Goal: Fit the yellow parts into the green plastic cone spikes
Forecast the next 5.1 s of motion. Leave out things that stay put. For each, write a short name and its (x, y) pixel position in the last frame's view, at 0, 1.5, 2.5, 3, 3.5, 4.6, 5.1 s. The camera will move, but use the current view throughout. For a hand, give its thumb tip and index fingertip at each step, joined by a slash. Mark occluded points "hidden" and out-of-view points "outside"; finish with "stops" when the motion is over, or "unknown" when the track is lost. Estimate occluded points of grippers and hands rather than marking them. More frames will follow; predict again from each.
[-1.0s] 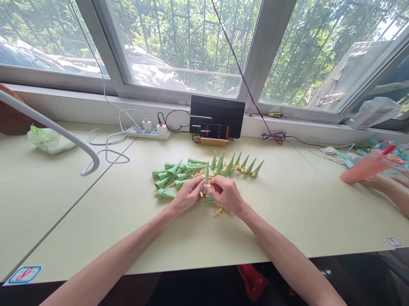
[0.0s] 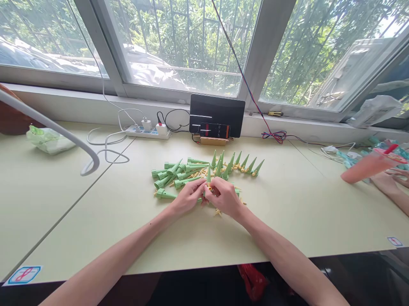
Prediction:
green plastic cone spike: (208, 178) (202, 173) (196, 182) (199, 188) (202, 184) (199, 188) (199, 188)
small yellow plastic valve: hidden hidden hidden hidden hidden (204, 181) (211, 176)
left hand: (210, 184)/(208, 194) (206, 178)/(204, 181) (197, 182)/(198, 183) (197, 176)/(197, 180) (200, 179)/(199, 183) (199, 179)/(194, 191) (199, 178)/(198, 181)
right hand: (208, 187)/(215, 195) (213, 181)/(215, 188) (214, 181)/(212, 187) (201, 193)/(205, 201) (191, 202)/(193, 208) (205, 186)/(201, 183) (214, 178)/(210, 176)

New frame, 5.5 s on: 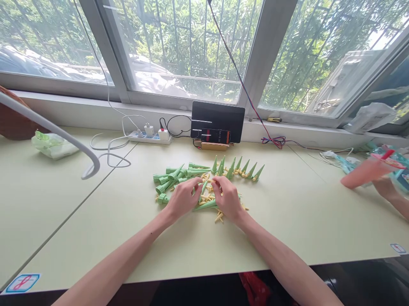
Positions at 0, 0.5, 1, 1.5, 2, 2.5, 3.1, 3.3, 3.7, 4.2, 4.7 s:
green plastic cone spike: (203, 189) (202, 188) (202, 188) (202, 190) (197, 174) (197, 173) (199, 177) stops
left hand: (202, 185)/(203, 185) (202, 188)/(202, 191) (204, 189)/(201, 196) (205, 191)/(206, 189) (200, 179)/(198, 172) (199, 179)/(198, 174) (201, 183)/(200, 180) stops

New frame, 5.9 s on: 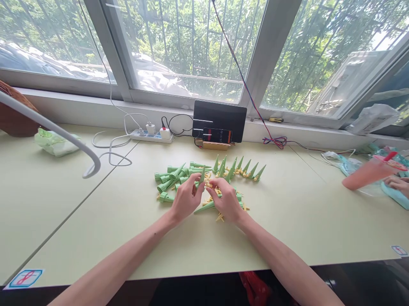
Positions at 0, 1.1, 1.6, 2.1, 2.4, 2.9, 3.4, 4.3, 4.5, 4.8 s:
left hand: (204, 184)/(203, 180) (205, 185)/(204, 181) (204, 184)/(204, 180) (204, 185)/(204, 180) (204, 184)/(204, 180) (205, 185)/(204, 181) (207, 183)/(203, 182) (211, 186)/(209, 186) stops
right hand: (209, 188)/(207, 185) (211, 186)/(209, 194) (210, 188)/(208, 188) (210, 186)/(208, 190) (210, 187)/(208, 189) (210, 186)/(211, 195) (209, 187)/(208, 190) (212, 185)/(214, 197) stops

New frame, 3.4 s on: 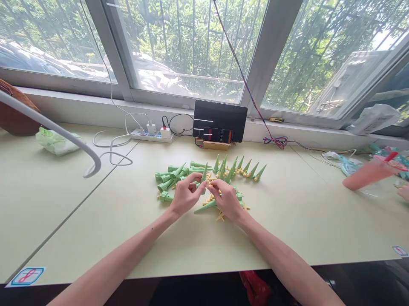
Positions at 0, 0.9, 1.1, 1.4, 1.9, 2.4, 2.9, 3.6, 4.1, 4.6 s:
left hand: (207, 183)/(204, 181) (211, 186)/(210, 186) (212, 185)/(211, 186) (212, 185)/(211, 187) (212, 189)/(211, 190) (212, 186)/(210, 188) (212, 189)/(210, 190) (213, 189)/(210, 190) (213, 188)/(212, 189) (215, 188)/(213, 190)
right hand: (210, 186)/(208, 190) (212, 185)/(215, 196) (212, 185)/(214, 196) (211, 186)/(213, 196) (213, 185)/(216, 198) stops

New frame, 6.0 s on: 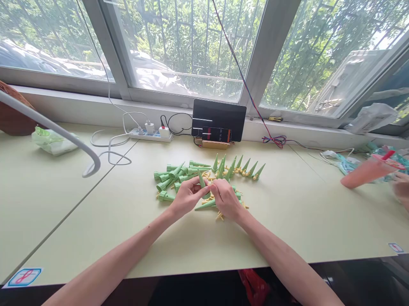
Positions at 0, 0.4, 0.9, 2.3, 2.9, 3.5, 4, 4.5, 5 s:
left hand: (212, 187)/(210, 189) (212, 189)/(208, 189) (210, 189)/(207, 190) (209, 185)/(209, 188) (205, 179)/(212, 182) stops
right hand: (212, 184)/(215, 196) (212, 185)/(215, 197) (212, 184)/(214, 198) (214, 182)/(214, 197) (205, 190)/(216, 200) (208, 188)/(216, 199) stops

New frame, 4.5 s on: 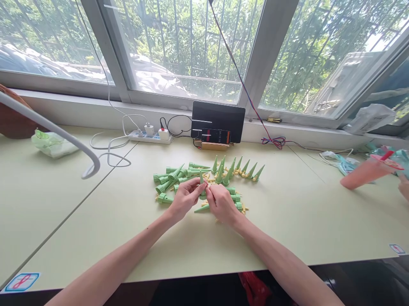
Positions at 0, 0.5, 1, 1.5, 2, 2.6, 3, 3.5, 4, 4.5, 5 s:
green plastic cone spike: (203, 184) (203, 185) (202, 185) (202, 184) (203, 184) (209, 182) (245, 172) (242, 173) stops
left hand: (207, 184)/(208, 187) (207, 183)/(207, 186) (207, 183)/(207, 186) (207, 183)/(207, 186) (207, 182)/(210, 184) (211, 189)/(215, 188) (210, 188)/(214, 186) (211, 189)/(213, 190) (208, 187)/(206, 193) (210, 191)/(205, 197) (207, 190)/(210, 190)
right hand: (208, 190)/(212, 201) (208, 189)/(212, 200) (208, 189)/(214, 201) (208, 189)/(213, 203) (219, 184)/(221, 198) (209, 180)/(210, 187) (240, 166)/(242, 175) (240, 168)/(243, 176) (246, 167)/(244, 167) (228, 185)/(227, 188) (227, 189)/(227, 191)

